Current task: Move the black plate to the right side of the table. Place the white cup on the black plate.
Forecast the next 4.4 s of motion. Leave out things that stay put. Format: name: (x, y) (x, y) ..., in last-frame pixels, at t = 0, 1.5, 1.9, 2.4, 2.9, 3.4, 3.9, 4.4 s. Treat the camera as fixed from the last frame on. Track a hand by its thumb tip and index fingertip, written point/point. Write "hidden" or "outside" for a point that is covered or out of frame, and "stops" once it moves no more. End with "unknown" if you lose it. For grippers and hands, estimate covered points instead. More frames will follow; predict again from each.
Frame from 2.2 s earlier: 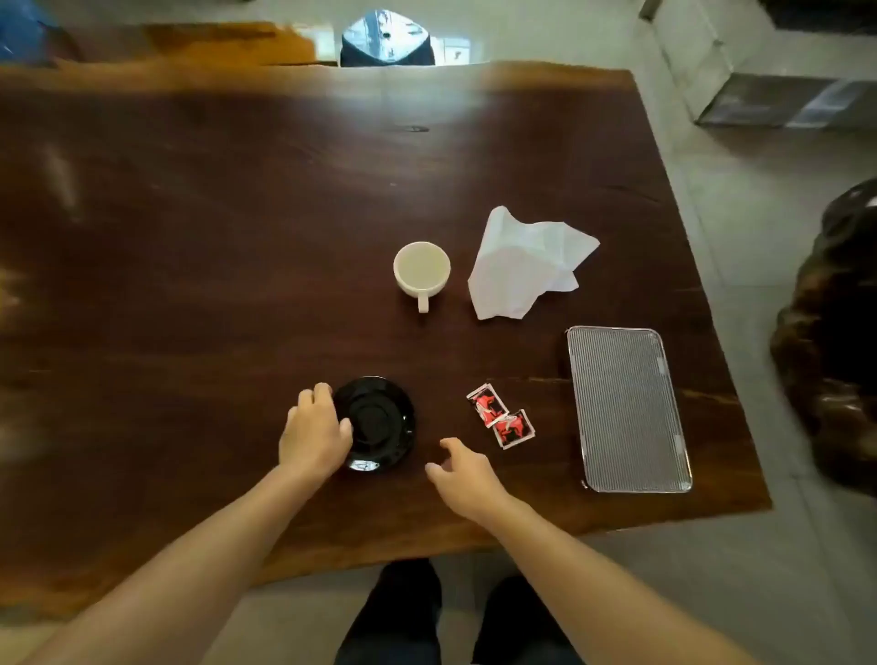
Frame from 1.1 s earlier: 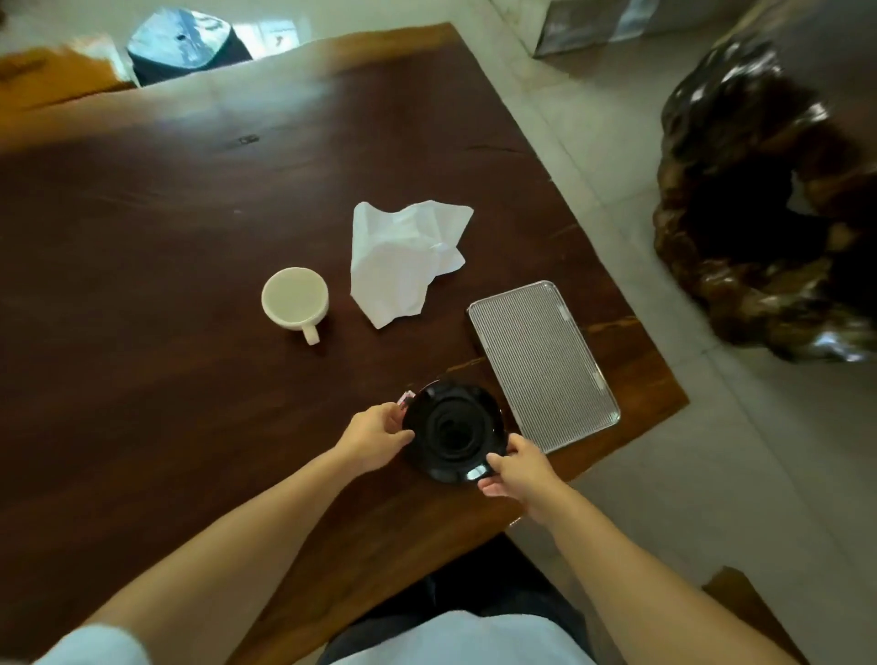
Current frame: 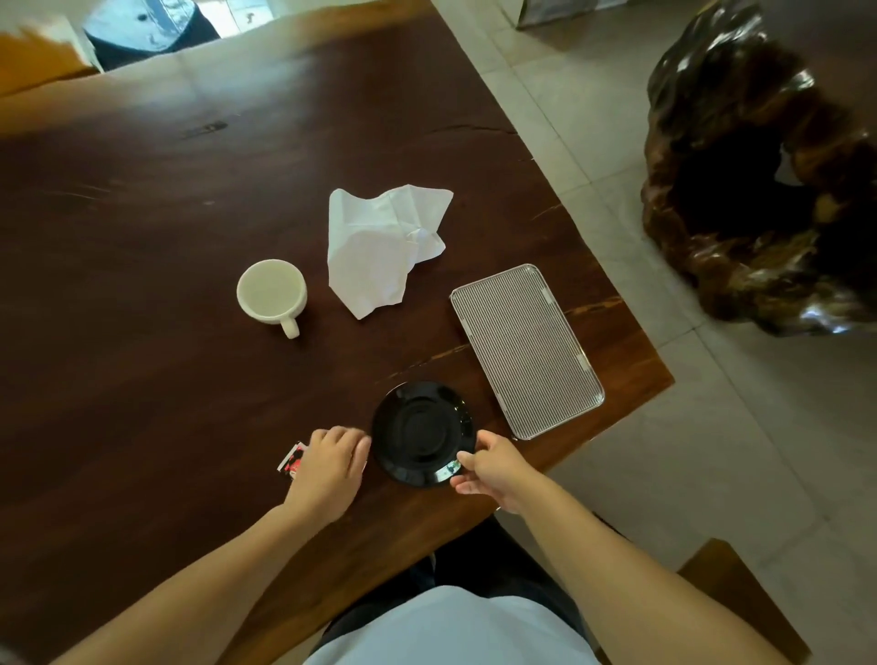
black plate: (423, 433) (439, 401) (441, 411) stops
white cup: (273, 292) (273, 292) (273, 292) (273, 292) (273, 295) (339, 334) (428, 377) (440, 384)
left hand: (365, 436)/(371, 440) (405, 421)/(397, 419) (354, 400)/(346, 392) (254, 337)/(240, 309) (279, 321)/(252, 277) (353, 370)/(328, 309) (446, 406)/(415, 354) (467, 407)/(418, 366)
right hand: (458, 457)/(460, 443) (482, 392)/(486, 378) (430, 353)/(426, 351) (313, 316)/(309, 275) (268, 313)/(276, 275) (333, 368)/(348, 307) (432, 413)/(432, 358) (454, 407)/(446, 351)

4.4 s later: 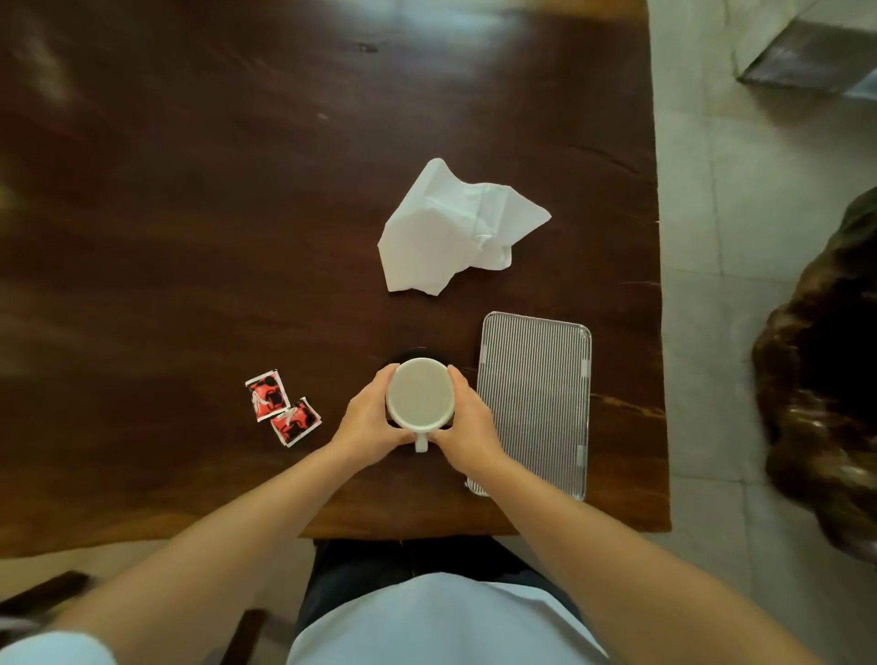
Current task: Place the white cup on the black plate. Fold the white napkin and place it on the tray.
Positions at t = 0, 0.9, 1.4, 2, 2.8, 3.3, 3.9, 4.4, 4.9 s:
white napkin: (452, 229) (452, 229) (452, 229) (457, 218) (458, 233) (428, 187) (333, 170) (189, 3) (249, 260)
left hand: (431, 432)/(410, 366) (390, 363)/(399, 342) (405, 329)/(418, 330) (441, 269)/(467, 254) (417, 213)/(406, 223) (312, 92)/(307, 95) outside outside (56, 339)/(76, 345)
right hand: (420, 423)/(446, 366) (478, 361)/(473, 345) (456, 324)/(451, 314) (442, 276)/(447, 263) (477, 210)/(470, 216) (496, 27)/(494, 49) outside outside (427, 277)/(415, 282)

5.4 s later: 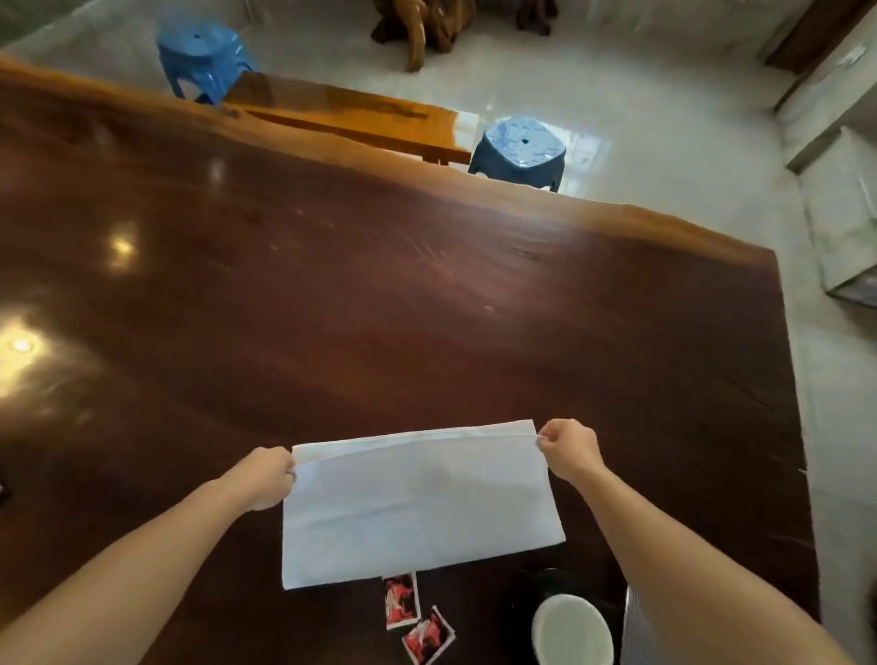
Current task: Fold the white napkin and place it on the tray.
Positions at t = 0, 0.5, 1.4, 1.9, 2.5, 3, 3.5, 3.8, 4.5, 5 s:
white napkin: (421, 502) (410, 482) (410, 476) (409, 469) (411, 462) (408, 464) (410, 464) (421, 465) (400, 444) (389, 445)
left hand: (284, 472)/(279, 491) (285, 436)/(285, 463) (309, 423)/(305, 426) (306, 409)/(305, 415) (309, 396)/(308, 404) (292, 428)/(276, 426) (306, 457)/(276, 434) (326, 450)/(307, 455) (350, 442)/(356, 452) (327, 433)/(354, 455)
right hand: (544, 437)/(538, 443) (535, 425)/(530, 435) (538, 428)/(534, 431) (540, 428)/(536, 435) (540, 426)/(536, 437) (529, 458)/(549, 457) (517, 485)/(541, 460) (528, 480)/(534, 485) (424, 409)/(427, 427) (338, 467)/(345, 477)

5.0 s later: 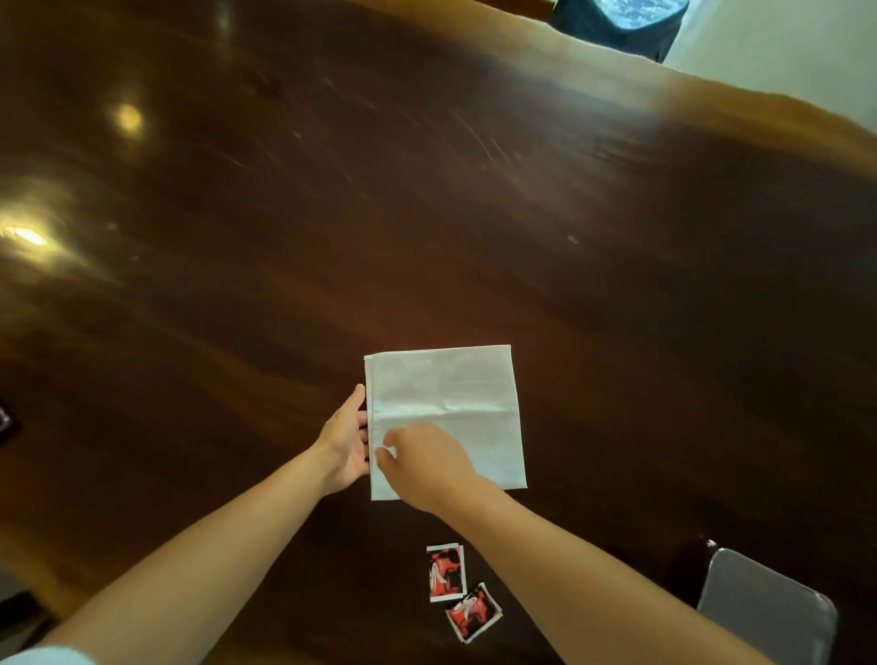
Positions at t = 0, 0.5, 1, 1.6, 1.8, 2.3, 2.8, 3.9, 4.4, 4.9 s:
white napkin: (444, 418) (443, 419) (442, 419) (532, 459) (583, 501) (742, 621) outside (776, 621) stops
left hand: (366, 388)/(397, 412) (391, 430)/(383, 380) (385, 409)/(380, 403) (474, 409)/(471, 417) (546, 488)/(538, 469) (776, 651)/(802, 621) outside (764, 652)/(738, 613) (749, 654)/(755, 639) outside
right hand: (382, 439)/(389, 445) (526, 427)/(509, 382) (523, 424)/(513, 422) (663, 451)/(649, 451) (701, 503)/(711, 493) outside/(809, 629) outside outside outside outside

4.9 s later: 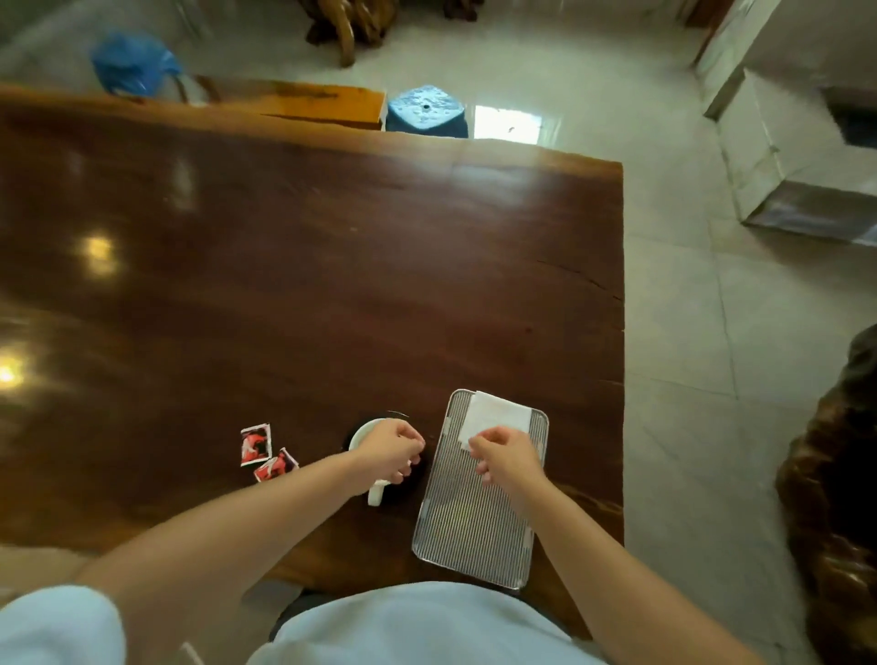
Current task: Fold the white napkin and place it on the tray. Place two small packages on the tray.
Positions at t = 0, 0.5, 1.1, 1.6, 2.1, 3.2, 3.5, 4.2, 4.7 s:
small red and black packet: (256, 444) (256, 444) (257, 444) (264, 456) (250, 462) (461, 513) (465, 499) (458, 506) (454, 504)
small red and black packet: (277, 468) (277, 469) (276, 470) (281, 484) (257, 478) (515, 519) (513, 521) (506, 518) (503, 519)
left hand: (417, 443)/(421, 448) (289, 478)/(296, 476) (231, 452)/(236, 443) (242, 462)/(251, 431) (225, 478)/(251, 469) (461, 529)/(463, 524) (471, 506)/(465, 512) (463, 519)/(469, 489) (441, 523)/(464, 491)
right hand: (476, 440)/(474, 443) (320, 478)/(323, 479) (263, 476)/(281, 460) (273, 488)/(285, 460) (236, 466)/(267, 448) (521, 535)/(526, 513) (522, 533)/(530, 522) (510, 531)/(509, 503) (508, 536)/(504, 503)

